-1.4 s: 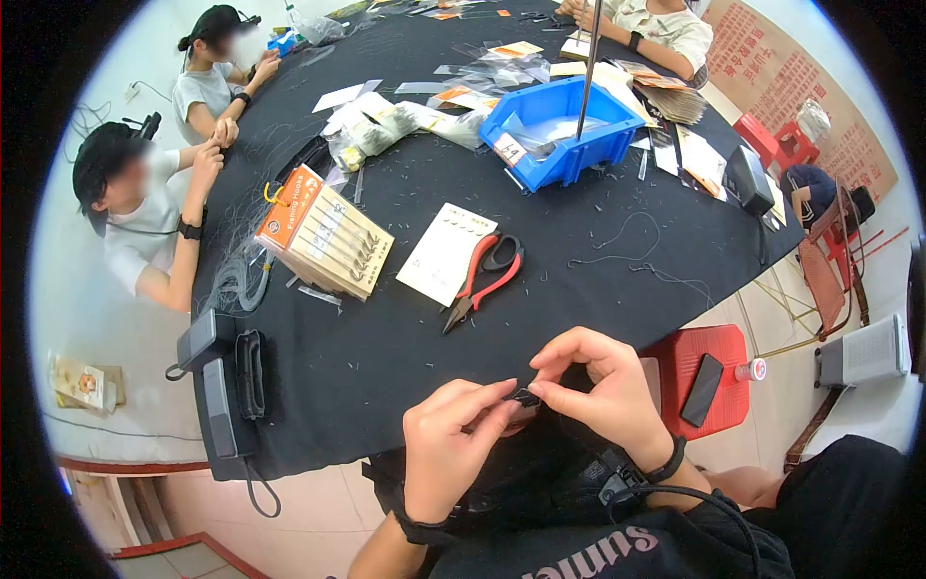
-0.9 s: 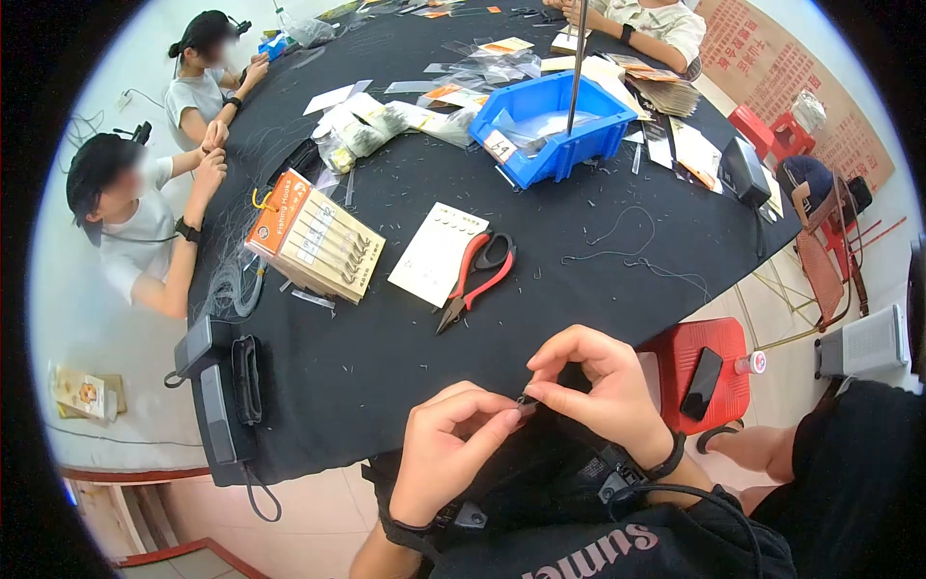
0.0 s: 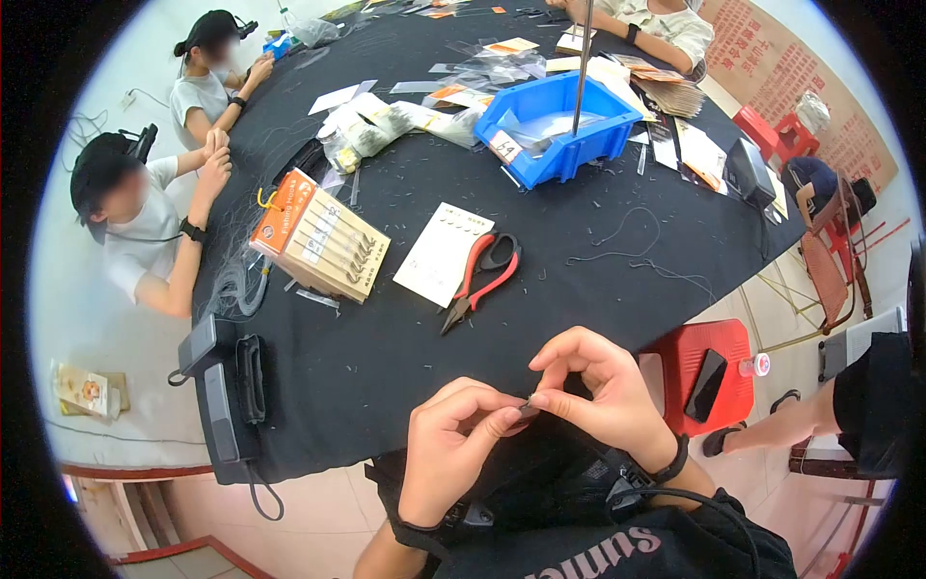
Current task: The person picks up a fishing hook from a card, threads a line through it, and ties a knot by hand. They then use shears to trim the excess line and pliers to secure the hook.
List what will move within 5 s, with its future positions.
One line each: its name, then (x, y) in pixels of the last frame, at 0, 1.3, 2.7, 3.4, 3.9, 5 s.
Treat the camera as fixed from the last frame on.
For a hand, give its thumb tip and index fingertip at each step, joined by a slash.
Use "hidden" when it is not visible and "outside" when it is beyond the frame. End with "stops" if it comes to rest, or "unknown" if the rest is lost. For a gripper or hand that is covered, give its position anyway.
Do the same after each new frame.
bunch of fishing hooks with line: (528, 407) (543, 395) (526, 412) (526, 422) (531, 429) (534, 425)
left hand: (518, 410)/(517, 405) (485, 419)/(498, 417) (512, 424)/(512, 421) (513, 430)/(518, 431) (516, 432)/(521, 439) (519, 437)/(518, 435)
right hand: (536, 400)/(536, 365) (558, 382)/(571, 378) (535, 421)/(539, 397) (539, 417)/(538, 411) (542, 427)/(544, 418) (551, 422)/(558, 412)

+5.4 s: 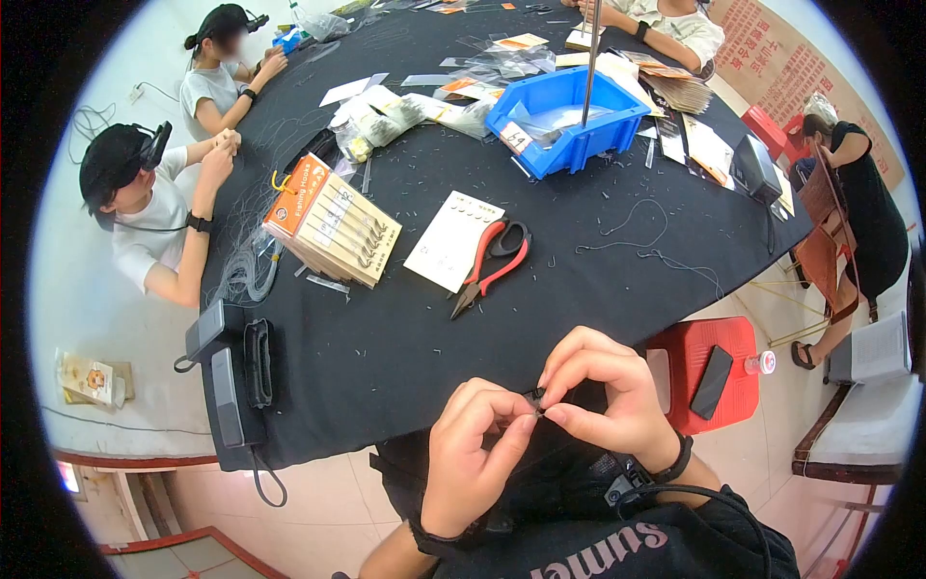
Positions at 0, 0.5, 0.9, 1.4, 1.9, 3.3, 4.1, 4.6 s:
bunch of fishing hooks with line: (540, 411) (538, 406) (542, 402) (531, 403) (528, 405) (459, 223) (468, 243) (467, 242)
left hand: (530, 415)/(523, 413) (535, 414)/(525, 411) (529, 416)/(522, 410) (524, 418)/(517, 411) (520, 422)/(513, 415) (450, 227)/(465, 237) (461, 251)/(470, 254) (456, 243)/(472, 249)
right hand: (547, 415)/(552, 401) (543, 414)/(550, 401) (549, 413)/(547, 388) (547, 411)/(553, 396) (544, 413)/(556, 406) (473, 234)/(445, 189) (466, 233)/(470, 225) (468, 235)/(472, 228)

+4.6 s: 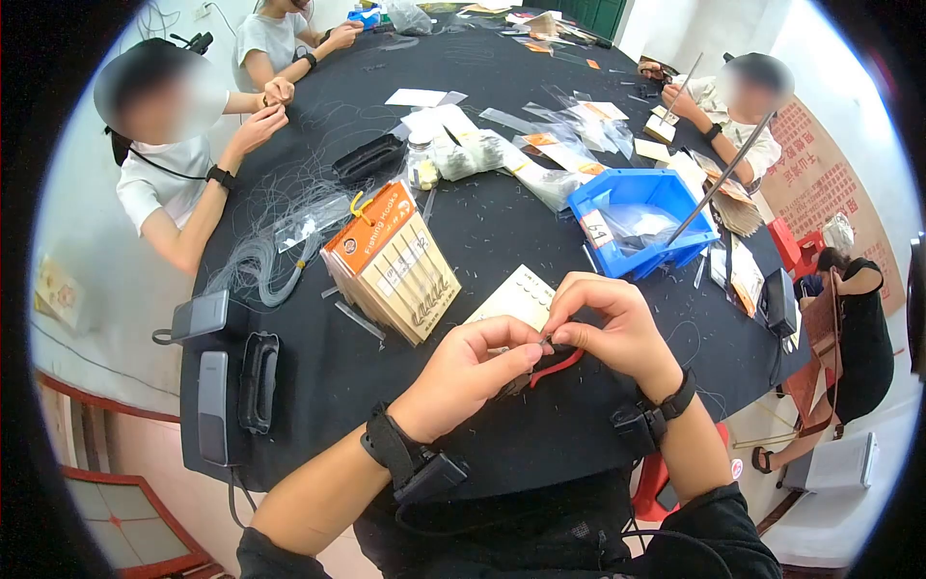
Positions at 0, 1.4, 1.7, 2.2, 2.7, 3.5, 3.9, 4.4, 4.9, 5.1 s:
bunch of fishing hooks with line: (548, 345) (554, 348) (554, 347) (557, 350) (554, 346) (575, 320) (575, 318) (587, 306) (593, 300) (607, 288)
left hand: (543, 346)/(549, 351) (544, 366)/(556, 372) (547, 361)/(555, 374) (546, 365)/(557, 369) (544, 351)/(554, 365) (536, 359)/(553, 348) (546, 382)/(550, 372) (533, 351)/(537, 321) (510, 339)/(534, 320) (497, 333)/(524, 296)
right hand: (551, 338)/(556, 330) (557, 339)/(561, 333) (556, 337)/(561, 334) (558, 338)/(562, 337) (556, 350)/(557, 336) (584, 305)/(593, 302) (585, 303)/(594, 300) (599, 294)/(606, 292) (600, 289)/(610, 287) (614, 274)/(623, 273)

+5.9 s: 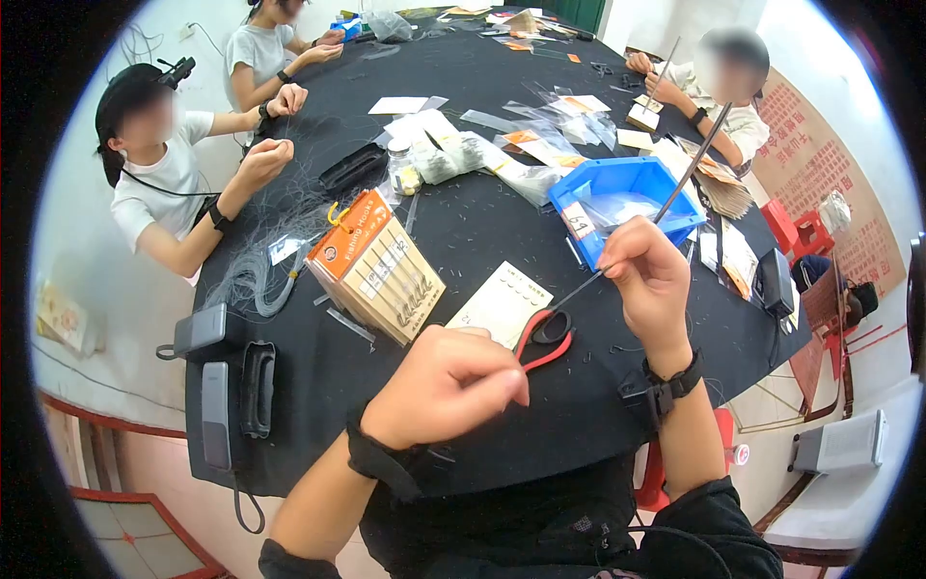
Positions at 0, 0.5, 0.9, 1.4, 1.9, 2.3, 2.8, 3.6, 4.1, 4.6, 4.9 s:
bunch of fishing hooks with line: (590, 279) (574, 274) (556, 306) (541, 317) (538, 330) (531, 325) (523, 325) (535, 332) (541, 342) (536, 337) (539, 332)
left hand: (519, 388)/(512, 404) (532, 331)/(507, 250) (547, 311)/(551, 311) (532, 321)/(536, 319) (530, 333)/(534, 340) (521, 325)/(525, 334) (521, 330)/(519, 333) (528, 334)/(530, 339) (538, 344)/(540, 352) (529, 336)/(532, 349) (528, 336)/(534, 342)
right hand: (597, 266)/(608, 264) (578, 266)/(592, 270) (555, 296)/(568, 295) (546, 310)/(554, 304) (537, 319)/(549, 314) (536, 322)/(536, 305) (532, 330)/(536, 314) (539, 328)/(541, 315) (543, 329)/(548, 324) (540, 330)/(540, 318) (541, 327)/(549, 317)

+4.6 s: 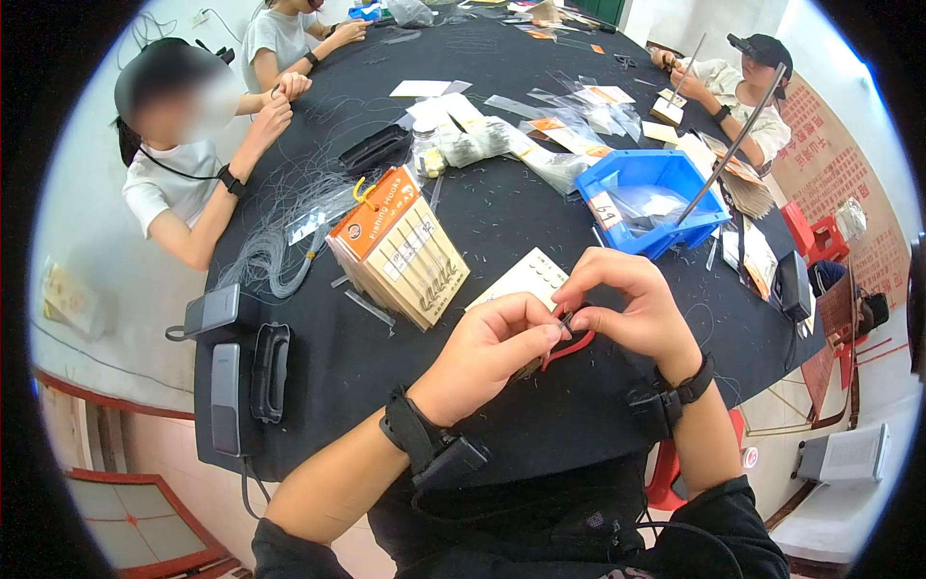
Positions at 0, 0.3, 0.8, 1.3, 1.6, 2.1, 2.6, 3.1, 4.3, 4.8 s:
bunch of fishing hooks with line: (564, 326) (567, 321) (583, 296) (574, 298) (564, 311) (559, 318) (557, 311) (558, 312) (551, 300) (557, 305)
left hand: (558, 325)/(560, 338) (556, 325)/(561, 331) (513, 291)/(539, 277) (522, 294)/(539, 290) (548, 312)/(556, 315) (552, 324)/(553, 327) (548, 318)/(553, 318) (547, 316)/(552, 318) (534, 301)/(540, 301) (538, 311)/(542, 307)
right hand: (568, 319)/(569, 306) (570, 316)/(579, 306) (589, 285)/(599, 284) (582, 286)/(589, 283) (572, 301)/(577, 295) (564, 312)/(566, 299) (565, 306)/(566, 294) (564, 311)/(566, 300) (562, 305)/(563, 300) (568, 308)/(567, 306)

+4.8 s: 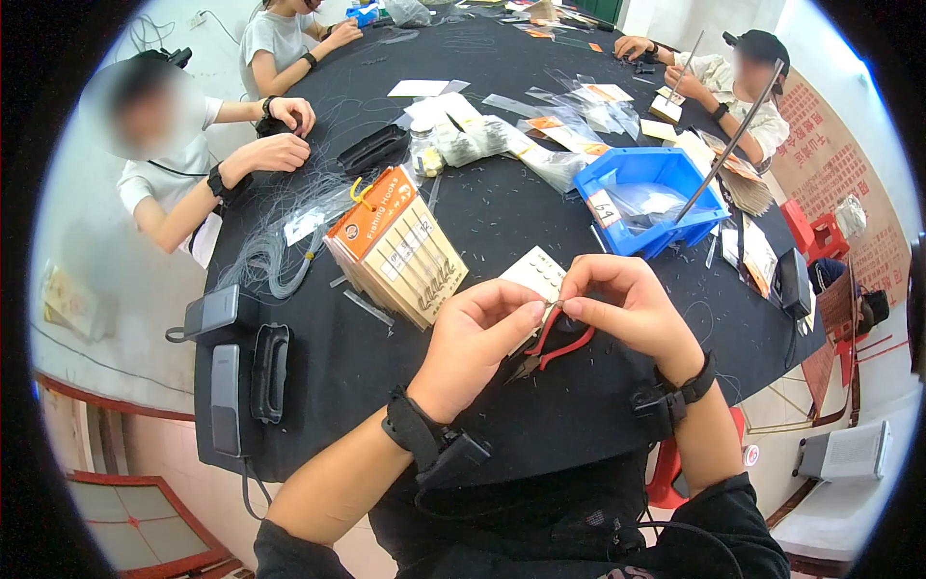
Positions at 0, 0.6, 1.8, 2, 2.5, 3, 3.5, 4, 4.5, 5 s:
bunch of fishing hooks with line: (556, 304) (552, 310) (560, 306) (560, 306) (559, 311) (564, 317) (564, 316) (561, 315) (564, 318) (566, 322)
left hand: (537, 310)/(541, 306) (538, 308)/(544, 307) (550, 312)/(556, 319) (552, 313)/(559, 322) (551, 313)/(556, 329) (555, 321)/(560, 332) (556, 328)/(558, 330) (552, 320)/(554, 324) (553, 323)/(553, 326) (560, 332)/(559, 336)

